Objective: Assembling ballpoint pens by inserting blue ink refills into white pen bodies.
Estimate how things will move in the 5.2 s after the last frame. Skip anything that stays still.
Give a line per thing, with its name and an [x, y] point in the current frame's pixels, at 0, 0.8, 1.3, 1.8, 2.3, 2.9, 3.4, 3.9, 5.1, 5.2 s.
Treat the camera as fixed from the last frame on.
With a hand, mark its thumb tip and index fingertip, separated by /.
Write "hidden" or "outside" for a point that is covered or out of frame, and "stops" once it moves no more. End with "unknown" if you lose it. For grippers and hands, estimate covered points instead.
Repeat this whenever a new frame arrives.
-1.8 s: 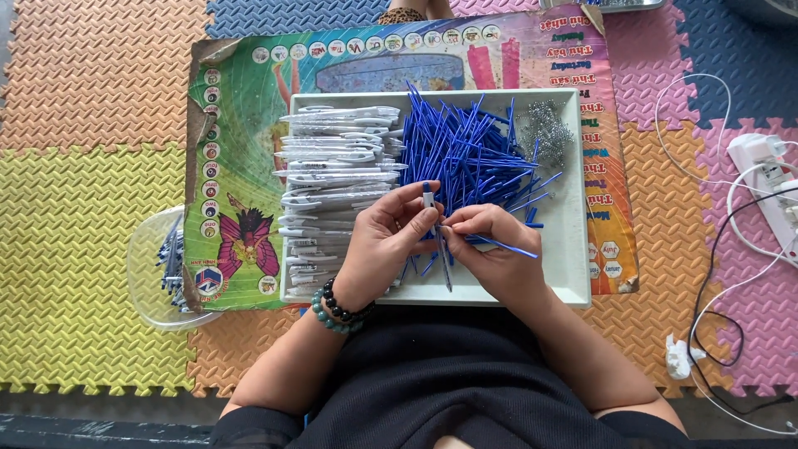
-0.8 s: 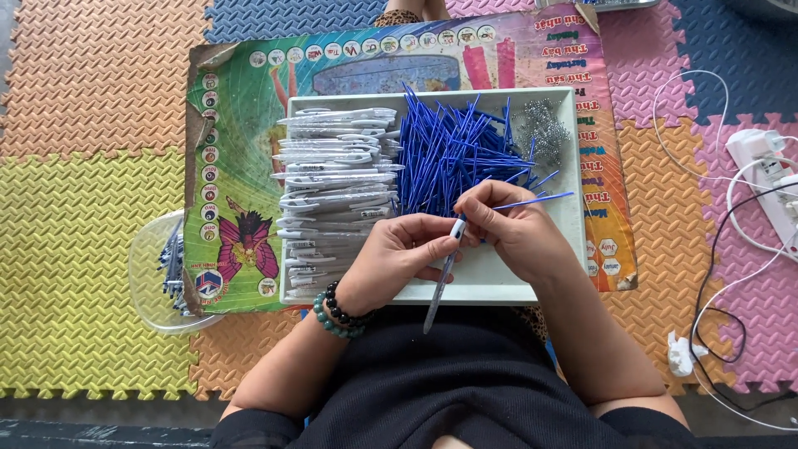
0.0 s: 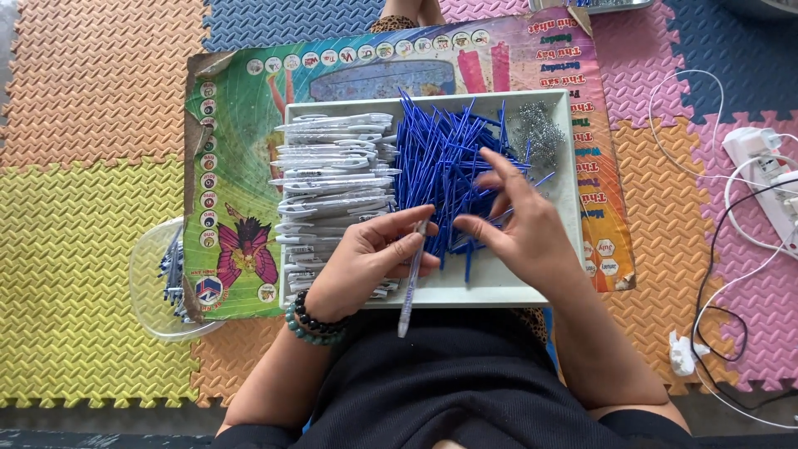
white pen body: [413, 277] [397, 283] [385, 290] [406, 262] [411, 235] [417, 206] stops
blue ink refill: [517, 200] [490, 218] [491, 216] [541, 167] [612, 106] [625, 128] [612, 135] [602, 140] hidden hidden
bunch of white and blue pens: hidden hidden hidden hidden hidden hidden [182, 261] [183, 272] [153, 297] [132, 300]
left hand: [417, 236]/[428, 209] [420, 242]/[426, 241] [412, 241]/[424, 233] [416, 222]/[419, 196] [431, 188]/[432, 156] [82, 229]/[62, 220] [210, 287]/[211, 285] [218, 267]/[206, 263] [173, 281]/[155, 288] [158, 302]/[121, 292]
right hand: [461, 220]/[483, 152] [437, 231]/[424, 242] [450, 210]/[429, 212] [548, 154]/[522, 168] [604, 103]/[587, 115] [617, 128]/[612, 126] unknown

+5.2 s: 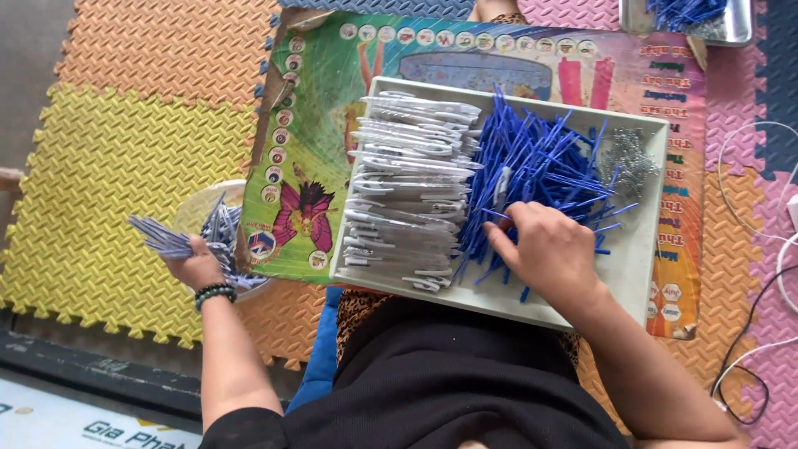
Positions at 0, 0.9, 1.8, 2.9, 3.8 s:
blue ink refill: hidden hidden [748, 222] [582, 252] [616, 231]
bunch of white and blue pens: [165, 238] [108, 229] [561, 272] [539, 262] [543, 254]
left hand: [189, 246]/[157, 228] [30, 219]/[29, 197] [562, 277]/[574, 258] [504, 259]/[516, 241] [515, 236]/[523, 210]
right hand: [492, 224]/[518, 226] [547, 254]/[533, 235] [697, 221]/[713, 205] [581, 257]/[584, 247] [596, 242]/[559, 245]

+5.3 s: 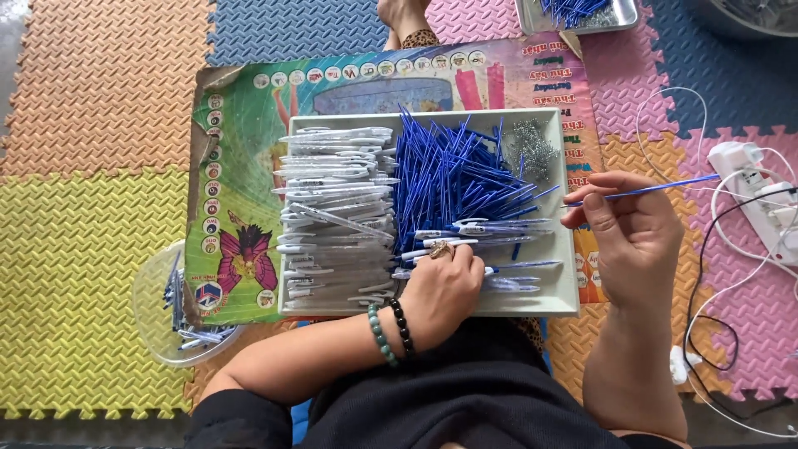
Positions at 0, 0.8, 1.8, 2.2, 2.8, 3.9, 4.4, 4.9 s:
blue ink refill: [642, 191] [671, 191] hidden hidden [549, 222] [562, 210] [508, 231] [505, 235]
small bunch of white and blue pens: [474, 272] [474, 275] outside [162, 281] hidden hidden hidden hidden
white and blue pen: hidden hidden hidden hidden hidden [445, 220] [450, 246] [450, 244]
short blue pen plunger: hidden hidden hidden hidden hidden [413, 194] [440, 199] [437, 197]
left hand: [466, 273]/[467, 271] [475, 279]/[472, 275] outside [180, 289]/[172, 295] [326, 238]/[346, 230] [420, 212]/[431, 184] [431, 222]/[442, 193] [433, 221]/[442, 193]
right hand: [588, 200]/[598, 182] [617, 196]/[631, 181] unknown

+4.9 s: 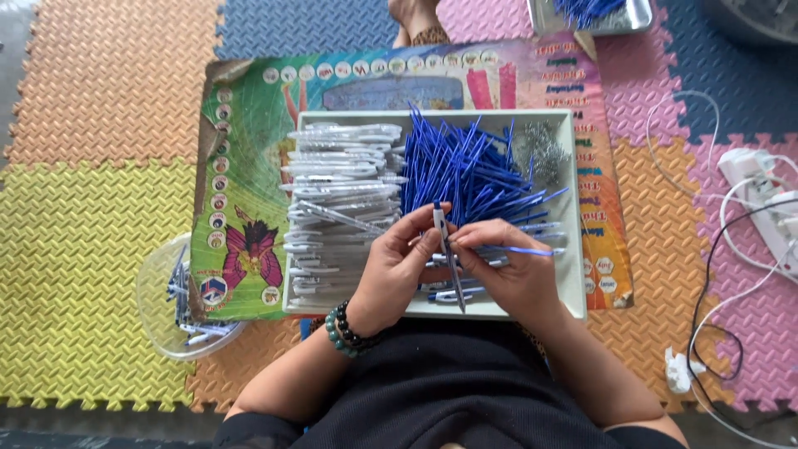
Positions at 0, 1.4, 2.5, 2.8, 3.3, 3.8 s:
blue ink refill: [505, 248] [585, 170] [502, 216] [494, 229] [507, 225] [510, 226]
white and blue pen: [449, 256] [422, 282] [423, 288] [430, 267] [419, 299] [412, 301]
short blue pen plunger: [436, 207] [508, 191] hidden hidden hidden hidden
left hand: [432, 231]/[442, 202] [435, 255]/[447, 227] [434, 251]/[451, 240] [426, 244]/[442, 242] [430, 265]/[444, 235] [425, 265]/[438, 244]
right hand: [449, 248]/[456, 246] [528, 161]/[515, 168] [469, 222]/[452, 230] [461, 230]/[440, 238] [468, 230]/[453, 219] [478, 226]/[468, 220]

